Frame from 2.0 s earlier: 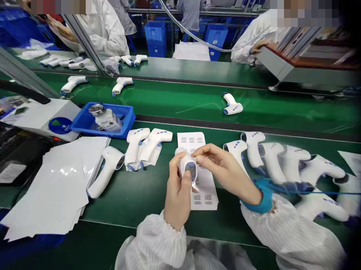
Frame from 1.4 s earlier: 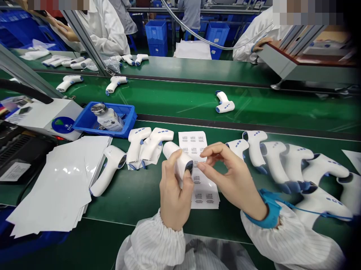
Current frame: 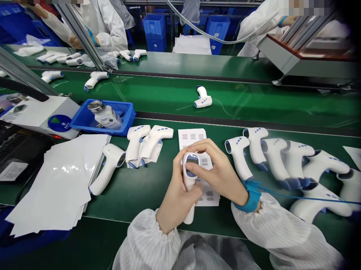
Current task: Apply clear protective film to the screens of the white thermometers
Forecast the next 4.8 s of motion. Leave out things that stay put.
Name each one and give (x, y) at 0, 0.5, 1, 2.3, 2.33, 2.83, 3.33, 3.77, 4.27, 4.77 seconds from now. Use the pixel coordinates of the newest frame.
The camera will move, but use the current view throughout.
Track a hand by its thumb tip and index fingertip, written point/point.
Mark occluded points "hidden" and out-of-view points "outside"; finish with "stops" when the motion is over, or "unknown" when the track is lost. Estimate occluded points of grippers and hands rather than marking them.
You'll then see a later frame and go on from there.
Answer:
white infrared thermometer: (191, 174) (189, 129) (200, 69) stops
white infrared thermometer: (202, 98) (202, 98) (186, 95) (192, 170) stops
clear protective film: hidden hidden hidden hidden hidden (201, 164) (193, 164) stops
left hand: (201, 180)/(189, 149) (191, 158)/(175, 141) (200, 168)/(199, 163) (197, 165)/(181, 150) (197, 165)/(181, 150) (198, 167)/(183, 150) (198, 167)/(186, 149) (198, 169)/(186, 149) (196, 167)/(185, 150) (192, 167)/(186, 150)
right hand: (189, 163)/(190, 155) (196, 144)/(195, 137) (195, 93)/(188, 91) (207, 155)/(204, 156) (207, 155)/(204, 156) (206, 168)/(205, 172) (198, 162)/(198, 164) (196, 157)/(196, 160) stops

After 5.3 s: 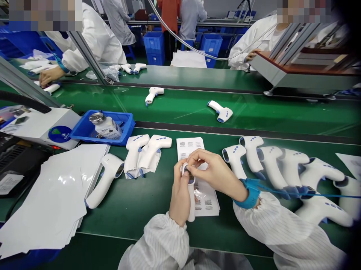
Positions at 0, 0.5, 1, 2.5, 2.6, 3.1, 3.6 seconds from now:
white infrared thermometer: (189, 180) (182, 166) (184, 181) (203, 92) stops
white infrared thermometer: (221, 112) (221, 112) (221, 112) (194, 115) (195, 116) (182, 181) (186, 182)
left hand: (185, 169)/(186, 159) (184, 174)/(182, 159) (185, 169)/(181, 156) (203, 182)/(204, 174) (200, 180)/(198, 169) (191, 173)/(172, 156) (196, 176)/(180, 160)
right hand: (191, 166)/(191, 168) (194, 173)/(199, 179) (192, 171)/(195, 159) (199, 121)/(200, 114) (200, 124)/(202, 118) (194, 240)/(184, 214) (199, 166)/(195, 166)

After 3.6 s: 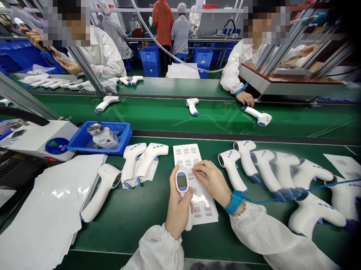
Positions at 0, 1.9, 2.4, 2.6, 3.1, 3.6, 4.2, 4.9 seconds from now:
white infrared thermometer: (183, 188) outside (71, 248) (96, 227) (173, 190) (193, 189) stops
clear protective film: hidden hidden hidden hidden (186, 225) (194, 183) stops
left hand: (192, 181)/(176, 166) outside (102, 220)/(69, 206) (119, 210)/(92, 191) (180, 185)/(164, 164) (201, 189)/(189, 166) (199, 189)/(189, 166) (193, 187)/(188, 167)
right hand: (195, 171)/(191, 172) (201, 213)/(213, 216) unknown

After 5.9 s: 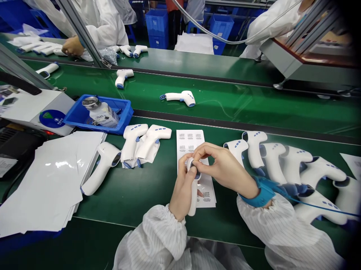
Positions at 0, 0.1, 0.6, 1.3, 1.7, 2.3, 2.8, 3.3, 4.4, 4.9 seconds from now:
white infrared thermometer: (193, 176) (193, 176) (180, 162) (182, 179) (172, 167) (144, 84) stops
white infrared thermometer: (180, 97) (180, 97) (180, 97) (180, 97) (180, 97) (150, 91) (181, 98) (171, 190) (191, 187) (85, 234)
clear protective film: (195, 170) (195, 170) (192, 167) (187, 161) (180, 158) hidden hidden hidden hidden hidden
right hand: (196, 161)/(196, 164) (196, 159)/(196, 161) (197, 167)/(201, 172) (188, 164)/(192, 151) (174, 173)/(176, 146) (198, 100)/(200, 92) (220, 97)/(208, 101) (201, 168)/(199, 168) (206, 186)/(204, 190) unknown

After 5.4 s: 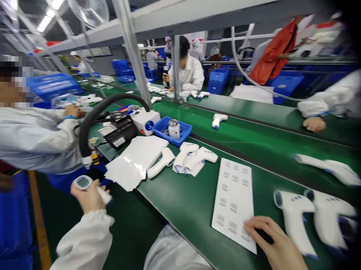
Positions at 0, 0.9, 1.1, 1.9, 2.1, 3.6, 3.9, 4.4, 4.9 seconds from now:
white infrared thermometer: (89, 186) (257, 209) (255, 207) (255, 208) (257, 209) (254, 209) (252, 202) (276, 132) (249, 126)
white infrared thermometer: (333, 169) (333, 169) (333, 169) (333, 169) (333, 169) (333, 169) (333, 169) (333, 169) (239, 119)
clear protective film: hidden (242, 230) (248, 265) (237, 202) (238, 203) (235, 200) (233, 196) hidden hidden
left hand: (101, 179)/(83, 177) (243, 211)/(227, 185) (242, 211)/(227, 184) (236, 218)/(229, 184) (236, 219)/(229, 184) (236, 208)/(226, 186) (243, 215)/(228, 180) (220, 188)/(223, 184) (198, 171)/(197, 165)
right hand: (246, 227)/(247, 228) (249, 230)/(248, 236) (254, 266)/outside (243, 200)/(244, 203) (243, 198)/(243, 202) (232, 200)/(232, 190) (250, 189)/(246, 194) (265, 147)/(272, 144) (230, 135)/(232, 129)

